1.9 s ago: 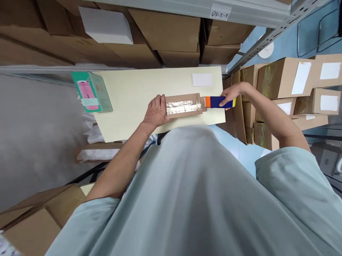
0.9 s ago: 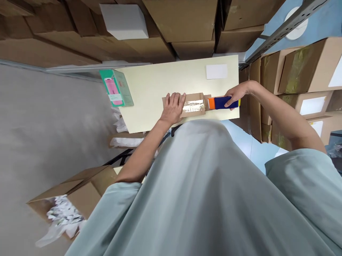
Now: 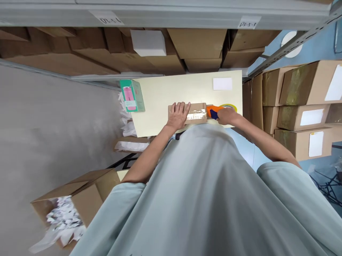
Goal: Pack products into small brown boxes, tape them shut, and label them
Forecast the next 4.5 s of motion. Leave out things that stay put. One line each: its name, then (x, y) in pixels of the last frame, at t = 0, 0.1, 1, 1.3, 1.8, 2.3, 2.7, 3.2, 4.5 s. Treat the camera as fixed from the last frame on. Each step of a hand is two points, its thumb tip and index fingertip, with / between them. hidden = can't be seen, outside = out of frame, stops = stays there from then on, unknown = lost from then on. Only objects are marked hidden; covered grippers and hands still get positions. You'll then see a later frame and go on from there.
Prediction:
small brown cardboard box: (190, 113) (190, 113) (178, 129) (178, 129) (186, 114) (187, 114) (174, 104) (182, 111) (169, 108)
orange and blue tape dispenser: (219, 112) (221, 111) outside outside outside outside stops
left hand: (187, 123)/(188, 103) (187, 124)/(189, 103) (174, 51)/outside (179, 93)/(162, 70) (179, 113)/(175, 113) (181, 113)/(177, 112) (167, 118)/(164, 111) (173, 122)/(170, 112) (170, 116)/(167, 104)
right hand: (217, 120)/(218, 119) (217, 120)/(217, 118) outside outside (200, 117)/(204, 107) (202, 110)/(206, 107) (199, 112)/(199, 106) (201, 109)/(203, 108) (186, 106)/(181, 100)

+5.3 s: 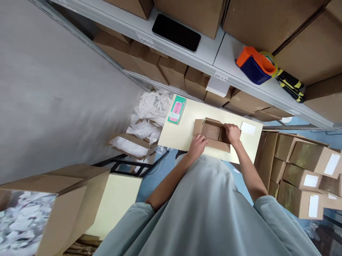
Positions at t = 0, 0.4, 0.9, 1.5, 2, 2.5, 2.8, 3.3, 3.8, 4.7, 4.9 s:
small brown cardboard box: (214, 134) (212, 138) (206, 153) (167, 187) outside outside outside outside outside outside outside
crumpled white paper ball: hidden hidden hidden hidden hidden hidden hidden hidden hidden (20, 226) (2, 242)
left hand: (203, 143)/(208, 146) (200, 146)/(205, 150) (197, 163)/(201, 164) (167, 196)/(171, 191) outside outside (96, 253)/(101, 245) outside outside outside/(53, 253) outside/(54, 252)
right hand: (226, 126)/(222, 127) (226, 134)/(224, 133) (217, 139)/(214, 136) (175, 162)/(172, 160) (82, 220)/(74, 204) (87, 219)/(88, 215) (66, 216)/(71, 209) outside/(9, 246) (60, 251)/(58, 242) (33, 228)/(33, 219) (9, 245)/(6, 233)

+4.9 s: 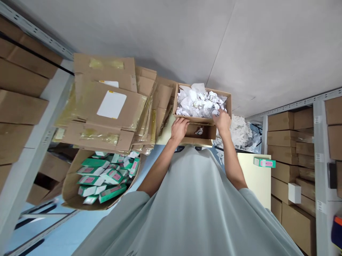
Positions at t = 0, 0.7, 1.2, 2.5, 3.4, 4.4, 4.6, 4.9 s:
small brown cardboard box: (198, 132) (196, 132) (198, 132) (200, 140) (261, 200) (269, 200) (267, 200) (265, 201)
green and pink product box: (265, 163) (265, 163) (265, 163) (265, 163) (265, 163) (266, 163) (269, 167) (284, 191)
crumpled paper ball with green print: (199, 131) (199, 131) (199, 131) (202, 140) (259, 199) (259, 196) stops
crumpled white paper ball: (216, 112) (188, 129) (188, 129) (191, 135) (257, 185) (259, 183) (259, 183) hidden
left hand: (188, 123)/(190, 122) (185, 123)/(189, 122) (185, 122)/(189, 121) (185, 138)/(182, 134) (253, 181)/(252, 181) (257, 166)/(258, 160) (261, 168)/(261, 163) (273, 187)/(278, 179)
right hand: (215, 115)/(218, 111) (213, 121)/(214, 117) (227, 114)/(226, 111) (217, 149)/(216, 152) (269, 219)/(259, 220) (277, 219)/(271, 216) (270, 213)/(266, 210) (268, 208)/(267, 204)

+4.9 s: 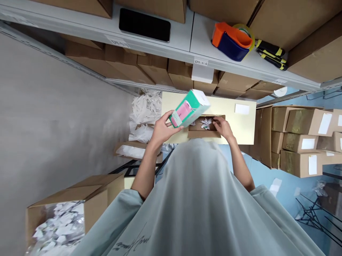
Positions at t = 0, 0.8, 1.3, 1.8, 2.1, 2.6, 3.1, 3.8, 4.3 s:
small brown cardboard box: (206, 127) (205, 127) (207, 128) (206, 127) (199, 137) (131, 208) (116, 243) outside outside
green and pink product box: (189, 110) (205, 125) (205, 125) (204, 124) (198, 132) (136, 194) (120, 226) (116, 231) (116, 231)
left hand: (182, 127)/(175, 112) (193, 129)/(199, 120) (194, 125)/(195, 117) (189, 128)/(188, 128) (181, 140)/(182, 139) (129, 214)/(134, 209) (126, 242)/(129, 235) outside outside
right hand: (213, 122)/(211, 119) (213, 128)/(210, 120) (216, 126)/(214, 120) (219, 128)/(219, 130) (215, 134)/(215, 134) (151, 182)/(157, 175) (118, 217)/(130, 206) outside outside

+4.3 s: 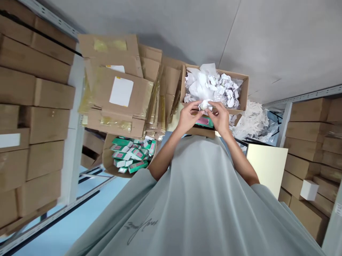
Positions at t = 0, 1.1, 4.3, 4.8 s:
small brown cardboard box: (202, 127) (206, 124) (263, 191) (272, 201)
green and pink product box: (204, 122) (204, 122) (260, 187) (268, 195)
crumpled white paper ball: (205, 106) hidden (296, 222) (325, 252)
crumpled white paper ball: hidden (234, 102) (269, 200) (283, 213)
left hand: (203, 111)/(202, 102) (200, 113)/(204, 113) (263, 178)/(264, 174) (268, 191)/(268, 191)
right hand: (206, 108)/(206, 103) (230, 101)/(230, 98) unknown

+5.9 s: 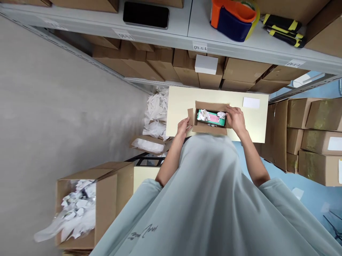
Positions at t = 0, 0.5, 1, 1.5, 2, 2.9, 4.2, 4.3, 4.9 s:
small brown cardboard box: (211, 119) (211, 118) (212, 119) (212, 119) (212, 117) (212, 118) (208, 109) stops
orange and blue tape dispenser: (234, 18) (234, 18) (234, 18) (234, 18) (234, 18) (234, 18) (239, 16) (232, 14) (215, 83)
left hand: (190, 114)/(190, 118) (197, 118)/(198, 116) (212, 133)/(211, 119) (210, 132)/(209, 121) (202, 116)/(203, 114) (209, 128)/(212, 113) (220, 43)/outside (219, 50)/(230, 15) (206, 99)/(206, 98)
right hand: (227, 113)/(223, 109) (224, 111)/(222, 107) (224, 112)/(227, 100) (224, 108)/(230, 98) (223, 119)/(222, 118) (214, 127)/(219, 111) (230, 34)/(235, 15) (232, 32)/(234, 18) (209, 97)/(211, 89)

